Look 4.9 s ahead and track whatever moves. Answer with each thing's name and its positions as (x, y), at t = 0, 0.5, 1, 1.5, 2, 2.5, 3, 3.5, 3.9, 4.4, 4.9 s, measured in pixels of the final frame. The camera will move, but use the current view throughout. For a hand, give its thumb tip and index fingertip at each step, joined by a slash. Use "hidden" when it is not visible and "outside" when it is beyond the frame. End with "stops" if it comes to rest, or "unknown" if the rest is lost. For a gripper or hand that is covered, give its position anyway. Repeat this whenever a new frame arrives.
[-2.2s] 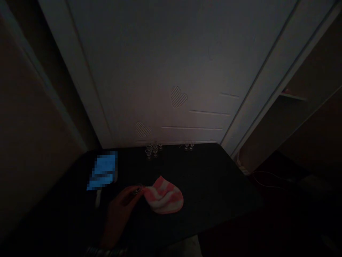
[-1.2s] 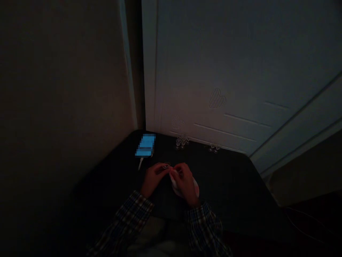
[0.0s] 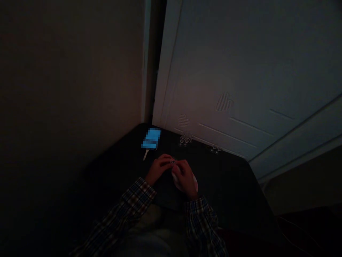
right hand: (174, 169)/(174, 164) (178, 165)/(177, 164) (184, 163)/(182, 162) (182, 165)/(180, 164) (181, 166)/(178, 165) (182, 165)/(179, 164) (179, 166)/(177, 167) (181, 165)/(178, 166) (178, 166)/(176, 167) (180, 165)/(177, 166) (179, 165)/(177, 165)

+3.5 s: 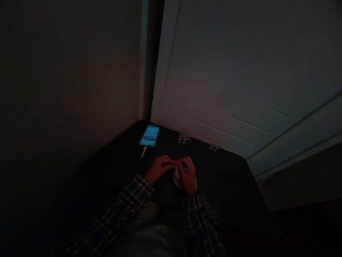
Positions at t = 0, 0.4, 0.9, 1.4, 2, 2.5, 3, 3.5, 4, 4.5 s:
left hand: (175, 166)/(175, 165) (173, 166)/(175, 165) (173, 164)/(173, 162) (172, 162)/(172, 160) (168, 156)/(166, 157) (173, 162)/(171, 159) (172, 160)/(171, 158) (174, 164)/(172, 155) (171, 159)/(172, 161) (174, 162)/(173, 157)

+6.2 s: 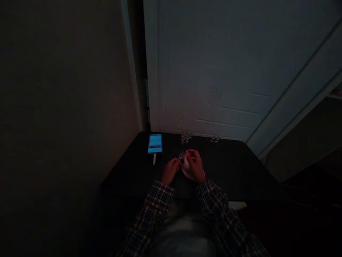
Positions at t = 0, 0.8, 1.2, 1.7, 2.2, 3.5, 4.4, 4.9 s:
pink and white striped cloth: (186, 166) (188, 166) (188, 167) (188, 168) (187, 169) (189, 174) (186, 176) (189, 175)
small clear stemmed shot glass: (181, 156) (182, 154) (183, 155) (183, 157) (183, 156) (186, 156) (178, 150) (179, 155)
left hand: (179, 160)/(181, 165) (181, 160)/(180, 161) (181, 160)/(181, 164) (182, 160)/(182, 162) (182, 162)/(182, 162) (186, 165)/(184, 167) (179, 159)/(179, 157) (182, 162)/(182, 163)
right hand: (189, 154)/(188, 151) (191, 155)/(189, 153) (191, 154)/(190, 153) (191, 155)/(189, 154) (192, 155)/(189, 154) (194, 158)/(193, 156) (186, 164)/(182, 163) (192, 162)/(188, 160)

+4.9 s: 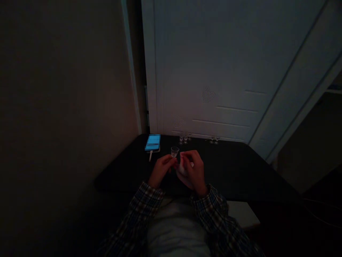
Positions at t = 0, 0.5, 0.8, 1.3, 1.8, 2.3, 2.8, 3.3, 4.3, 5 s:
small clear stemmed shot glass: (175, 152) (178, 156) (178, 157) (177, 158) (175, 158) (179, 158) (176, 160) (176, 162) (177, 168) (176, 161)
left hand: (177, 159)/(177, 162) (180, 163)/(183, 162) (180, 164)/(182, 156) (179, 162)/(181, 153) (178, 161)/(176, 157) (178, 161)/(175, 157) (180, 163)/(177, 158) (182, 166)/(180, 161) (183, 168)/(182, 168) (181, 165)/(179, 159)

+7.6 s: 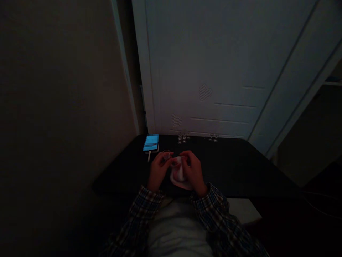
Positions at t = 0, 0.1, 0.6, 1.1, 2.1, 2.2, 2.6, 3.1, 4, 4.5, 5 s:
small clear stemmed shot glass: (169, 158) (170, 159) (172, 159) (175, 157) (177, 158) (177, 158) (174, 157) stops

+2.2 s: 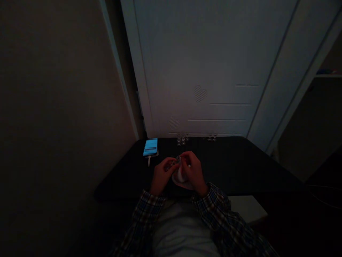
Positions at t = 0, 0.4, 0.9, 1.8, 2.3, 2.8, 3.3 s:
left hand: (178, 165)/(177, 161) (176, 164)/(173, 159) (176, 164)/(175, 159) (176, 164)/(176, 160) (176, 164)/(176, 159) (175, 163)/(175, 159) (175, 163)/(173, 156)

